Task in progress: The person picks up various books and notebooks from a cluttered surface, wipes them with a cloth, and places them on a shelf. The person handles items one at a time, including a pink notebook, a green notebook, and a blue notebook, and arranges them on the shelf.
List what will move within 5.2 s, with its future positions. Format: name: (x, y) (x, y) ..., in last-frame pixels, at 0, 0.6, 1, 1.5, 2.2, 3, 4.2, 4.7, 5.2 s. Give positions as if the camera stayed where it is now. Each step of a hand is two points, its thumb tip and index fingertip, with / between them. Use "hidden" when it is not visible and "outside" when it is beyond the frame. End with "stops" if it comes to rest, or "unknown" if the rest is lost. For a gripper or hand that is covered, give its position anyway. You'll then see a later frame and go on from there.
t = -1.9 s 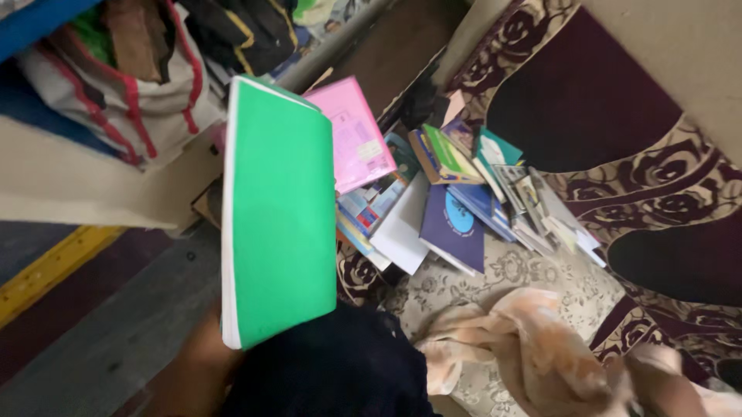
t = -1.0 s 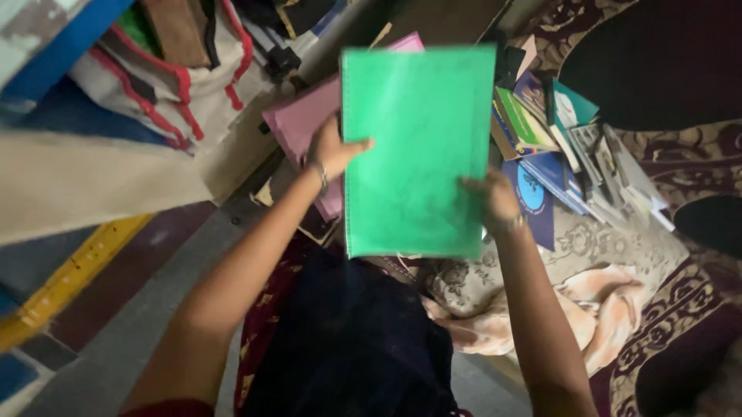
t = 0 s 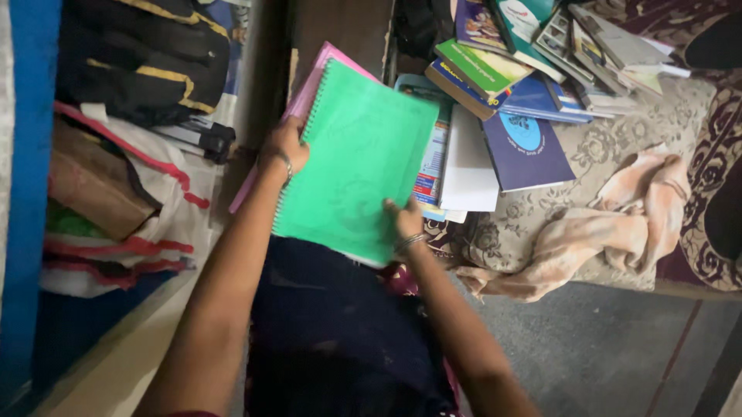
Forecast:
green spiral notebook: (355, 162) (329, 151) (332, 150) (325, 139) (309, 149) (288, 161) stops
pink plastic folder: (296, 110) (286, 233) (361, 233) (319, 230) (421, 191) stops
blue hardcover book: (539, 100) (539, 100) (539, 100) (539, 100) (539, 100) (539, 101) (553, 138) (406, 175) (707, 183)
peach and white cloth: (603, 229) (603, 229) (603, 229) (603, 229) (603, 229) (603, 229) (603, 229) (602, 229) (560, 220)
left hand: (308, 143)/(302, 125) (370, 230)/(372, 229) (280, 222)/(276, 217) (272, 170)/(249, 168) (342, 202)/(308, 173) (483, 233)/(475, 220) (490, 128)/(484, 117) (341, 217)/(343, 175) (541, 225)/(551, 206)
right hand: (387, 199)/(393, 190) (309, 124)/(271, 106) (393, 165)/(423, 130) (371, 184)/(398, 159) (535, 201)/(537, 191) (534, 99)/(527, 98) (573, 217)/(574, 195) (661, 213)/(685, 213) (592, 306)/(613, 275)

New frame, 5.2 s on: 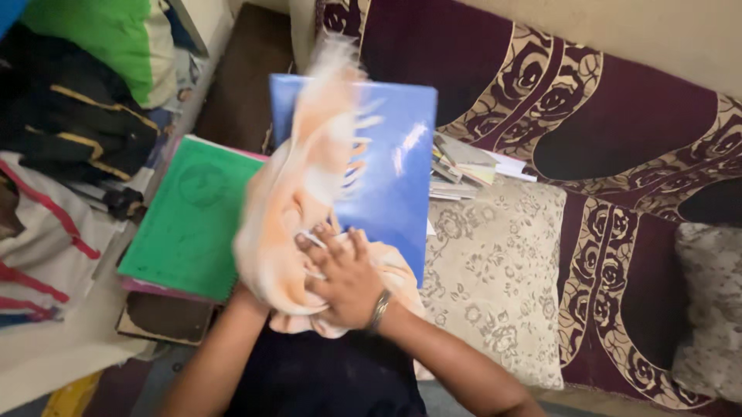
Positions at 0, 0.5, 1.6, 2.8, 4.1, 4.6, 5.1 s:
blue hardcover book: (377, 174) (396, 182) (134, 200) (240, 186) (169, 197) (167, 204) (175, 198)
peach and white cloth: (304, 214) (289, 227) (458, 289) stops
loose white printed sheets: (383, 190) (383, 190) (383, 190) (394, 163) (347, 229) (352, 224) (240, 192)
left hand: (290, 219)/(314, 212) (316, 255)/(325, 228) (141, 216)/(135, 207) (211, 185)/(203, 189) (248, 218)/(232, 185) (285, 208)/(278, 207) (125, 220)/(131, 212)
right hand: (326, 280)/(321, 243) (323, 218)/(318, 181) (429, 251)/(446, 212) (431, 189)/(425, 165) (367, 258)/(378, 253) (373, 259)/(382, 249) (255, 225)/(272, 218)

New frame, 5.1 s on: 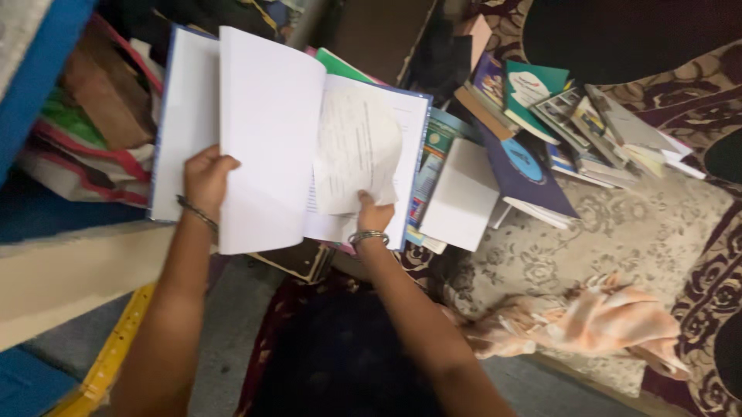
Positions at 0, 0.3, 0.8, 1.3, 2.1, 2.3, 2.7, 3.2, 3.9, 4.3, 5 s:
green spiral notebook: (342, 66) (342, 66) (342, 66) (342, 66) (342, 66) (342, 66) (342, 66) (300, 155) (225, 315) (186, 316) outside
pink plastic folder: (311, 52) (311, 52) (311, 52) (311, 52) (311, 52) (311, 52) (311, 52) (286, 114) (208, 208) (88, 187) outside
blue hardcover book: (290, 145) (265, 132) (286, 138) (346, 154) (323, 160) (314, 133) (331, 151) (342, 167) (317, 232) (269, 185) outside
left hand: (236, 161)/(242, 151) (266, 159)/(271, 150) (198, 152)/(153, 116) (308, 213)/(300, 178) (268, 151)/(267, 144) (265, 159)/(246, 150) (290, 138)/(284, 130) (300, 165)/(285, 152) (268, 243)/(275, 223) (198, 240)/(194, 197) outside
right hand: (362, 190)/(380, 184) (322, 208)/(330, 202) (411, 203)/(402, 215) (423, 202)/(389, 208) (309, 83)/(324, 51) (357, 102)/(366, 81) (386, 186)/(406, 183) (376, 177)/(388, 183) (362, 223)/(378, 205) (335, 165)/(347, 137) outside

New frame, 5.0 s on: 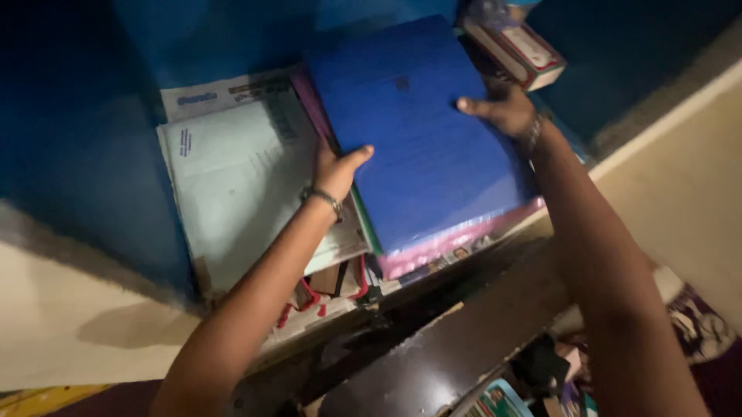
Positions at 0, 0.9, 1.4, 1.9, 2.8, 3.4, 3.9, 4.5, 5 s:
green spiral notebook: (366, 226) (403, 183) (362, 199) (416, 187) (357, 135) (394, 121) (482, 83) (469, 102) (460, 122)
pink plastic folder: (446, 241) (406, 181) (402, 184) (398, 188) (294, 96) (353, 90) (432, 26) (429, 38) (422, 54)
blue hardcover book: (420, 137) (371, 104) (370, 122) (366, 125) (452, 128) (495, 146) (405, 128) (377, 119) (374, 129)
left hand: (373, 151)/(364, 131) (366, 199)/(342, 153) (346, 129)/(317, 113) (350, 158)/(320, 135) (349, 136)/(362, 143) (391, 126)/(364, 124) (311, 82)/(338, 83) (415, 213)/(409, 157) (403, 210)/(405, 163)
right hand: (459, 103)/(473, 75) (409, 104)/(443, 88) (410, 107)/(430, 102) (408, 112)/(432, 115) (491, 113)/(512, 120) (555, 115)/(563, 123) (462, 93)/(465, 93) (497, 136)/(517, 114) (493, 133)/(511, 131)

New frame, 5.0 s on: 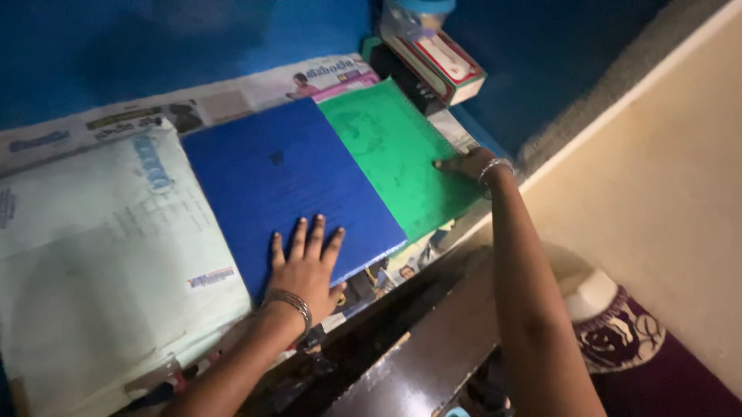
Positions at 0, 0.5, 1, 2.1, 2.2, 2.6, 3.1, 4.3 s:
green spiral notebook: (400, 156) (414, 143) (402, 138) (357, 112) (349, 159) (331, 162) (316, 163) (339, 230)
pink plastic folder: (345, 88) (353, 71) (346, 68) (279, 173) (266, 192) (233, 150) (228, 139) (247, 203)
blue hardcover book: (292, 195) (283, 190) (273, 184) (229, 189) (215, 164) stops
plastic jar with blue lid: (415, 14) (415, 14) (415, 14) (415, 14) (415, 14) (415, 14) (342, 38) (326, 65)
left hand: (343, 284)/(338, 226) (343, 281)/(333, 225) (333, 265)/(315, 213) (328, 259)/(315, 223) (311, 253)/(301, 239) (306, 216)/(278, 167) (300, 214)/(275, 164) (278, 299)/(254, 251)
right hand: (437, 167)/(455, 160) (463, 146)/(491, 128) (454, 139)/(476, 116) (450, 105)/(459, 90) (406, 163)/(427, 154) (385, 140)/(405, 127) (349, 84)/(350, 55) (404, 250)/(388, 244)

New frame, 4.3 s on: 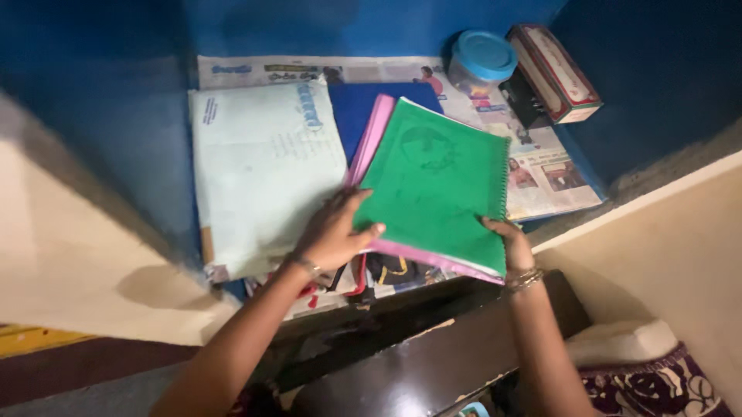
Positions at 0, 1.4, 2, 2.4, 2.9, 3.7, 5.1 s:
green spiral notebook: (438, 185) (313, 167) (288, 136) (295, 99) (281, 104) (282, 101) (266, 127)
pink plastic folder: (371, 145) (413, 151) (384, 117) (397, 93) (385, 104) (383, 89) (364, 108)
blue hardcover book: (359, 116) (426, 138) (405, 114) (420, 90) (406, 93) (396, 95) (396, 95)
large pale green envelope: (267, 174) (188, 169) (171, 142) (179, 90) (164, 92) (167, 75) (209, 55)
left hand: (382, 225)/(367, 185) (299, 265)/(276, 215) (279, 229)/(248, 185) (279, 187)/(244, 140) (304, 171)/(277, 131) (254, 132)/(193, 104) (264, 197)/(233, 164)
right hand: (487, 218)/(470, 214) (399, 234)/(402, 192) (372, 195)/(371, 156) (399, 164)/(412, 132) (429, 124)/(443, 138) (348, 171)/(373, 124) (346, 186)/(360, 148)

